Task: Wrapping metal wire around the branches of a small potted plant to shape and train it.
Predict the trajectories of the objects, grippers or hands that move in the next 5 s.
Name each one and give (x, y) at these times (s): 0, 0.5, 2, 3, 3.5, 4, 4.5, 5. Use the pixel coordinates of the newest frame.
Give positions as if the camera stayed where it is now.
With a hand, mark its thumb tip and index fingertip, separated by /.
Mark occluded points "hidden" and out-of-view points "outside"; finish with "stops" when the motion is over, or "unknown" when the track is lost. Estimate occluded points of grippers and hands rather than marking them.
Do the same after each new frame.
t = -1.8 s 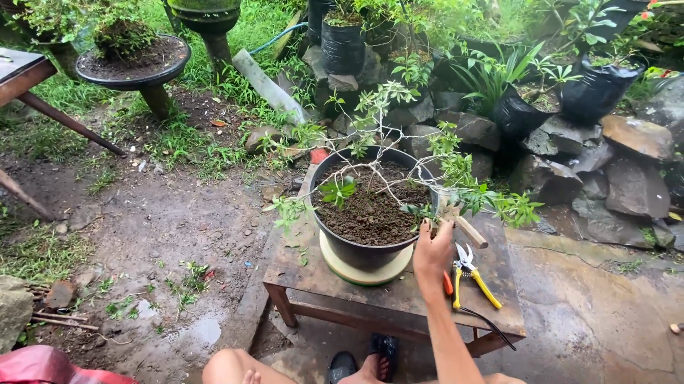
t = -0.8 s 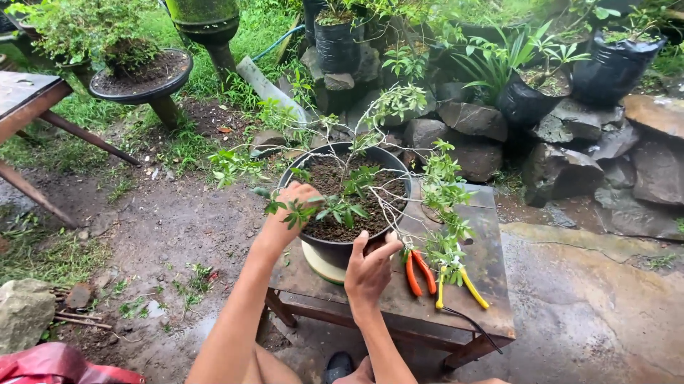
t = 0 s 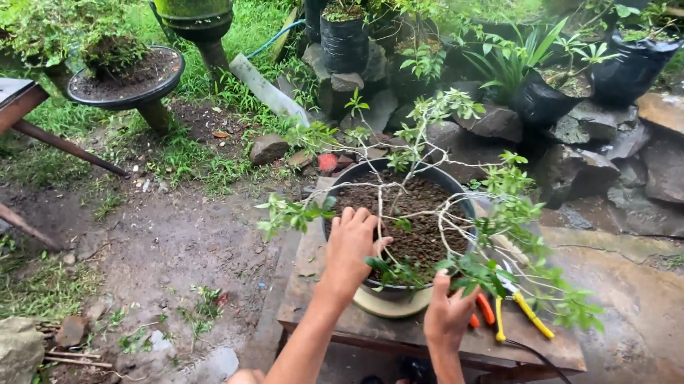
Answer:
left hand: (391, 240)/(375, 229) (373, 233)/(378, 226) (370, 239)/(374, 230) (373, 235)/(374, 232) (365, 226)/(361, 221) (367, 237)/(369, 218) (378, 237)/(379, 230) (381, 241)/(382, 233)
right hand: (444, 275)/(475, 279) (427, 279)/(442, 296) (388, 232)/(387, 230) (383, 238)/(382, 233) (380, 252)/(380, 248) (382, 243)/(382, 242) (389, 229)/(388, 233) (388, 226)/(392, 231)

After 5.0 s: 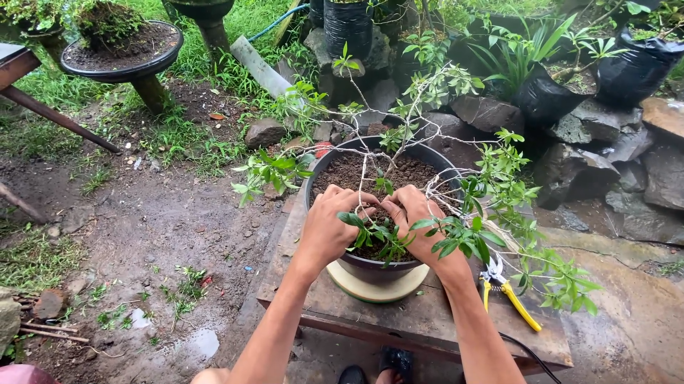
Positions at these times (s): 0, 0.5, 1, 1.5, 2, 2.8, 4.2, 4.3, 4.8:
left hand: (374, 213)/(376, 205) (366, 213)/(368, 215) (367, 207)/(366, 197) (358, 205)/(357, 206) (368, 214)/(366, 205) (365, 206)/(364, 199) (365, 244)/(357, 226) (357, 227)/(354, 212) (326, 190)/(334, 187)
right hand: (382, 197)/(386, 204) (376, 209)/(372, 198) (380, 207)/(377, 204) (374, 222)/(374, 222) (378, 210)/(370, 206) (380, 214)/(379, 210) (381, 213)/(382, 215) (382, 211)/(383, 212) (382, 210)/(379, 207)

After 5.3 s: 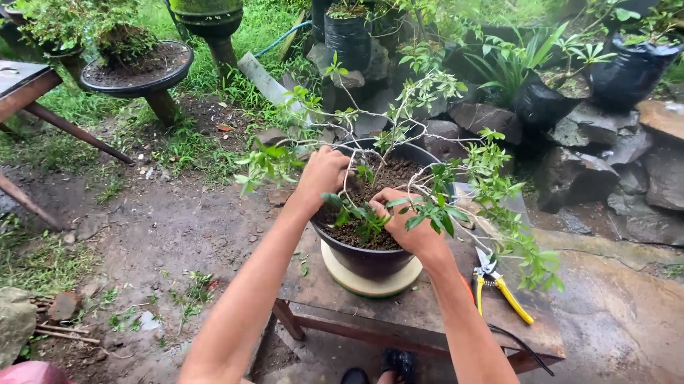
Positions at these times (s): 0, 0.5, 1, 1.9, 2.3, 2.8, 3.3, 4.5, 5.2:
left hand: (350, 171)/(348, 171) (349, 176)/(348, 171) (366, 177)/(361, 173) (358, 183)/(367, 181) (271, 130)/(267, 142) (345, 169)/(342, 173) (343, 190)/(346, 197) (337, 147)/(345, 123) (383, 135)/(385, 128)
right hand: (372, 200)/(375, 205) (374, 199)/(375, 203) (372, 199)/(374, 204) (372, 199)/(376, 203) (380, 196)/(378, 202) (376, 197)/(377, 206) (391, 198)/(392, 192) (401, 196)/(400, 190) (400, 192)/(400, 188)

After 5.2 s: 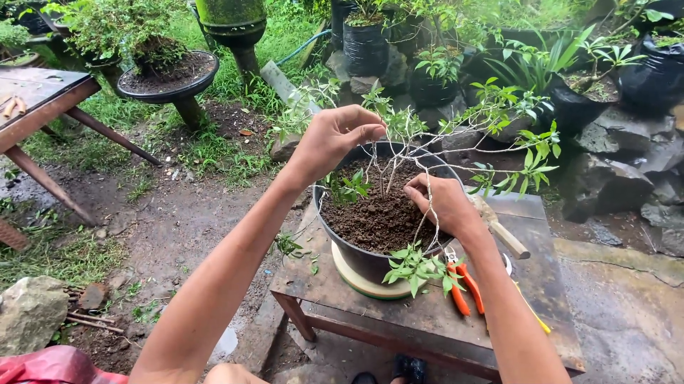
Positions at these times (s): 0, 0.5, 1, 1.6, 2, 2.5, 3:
left hand: (385, 132)/(387, 126) (377, 136)/(378, 133) (304, 249)/(312, 254) (334, 203)/(336, 184) (356, 229)/(358, 218) (352, 234)/(362, 228) (363, 253)/(368, 246)
right hand: (407, 192)/(407, 188) (407, 190)/(407, 188) (402, 195)/(410, 203) (405, 214)/(404, 215) (381, 207)/(379, 207) (451, 287)/(469, 275) (447, 279)/(467, 294)

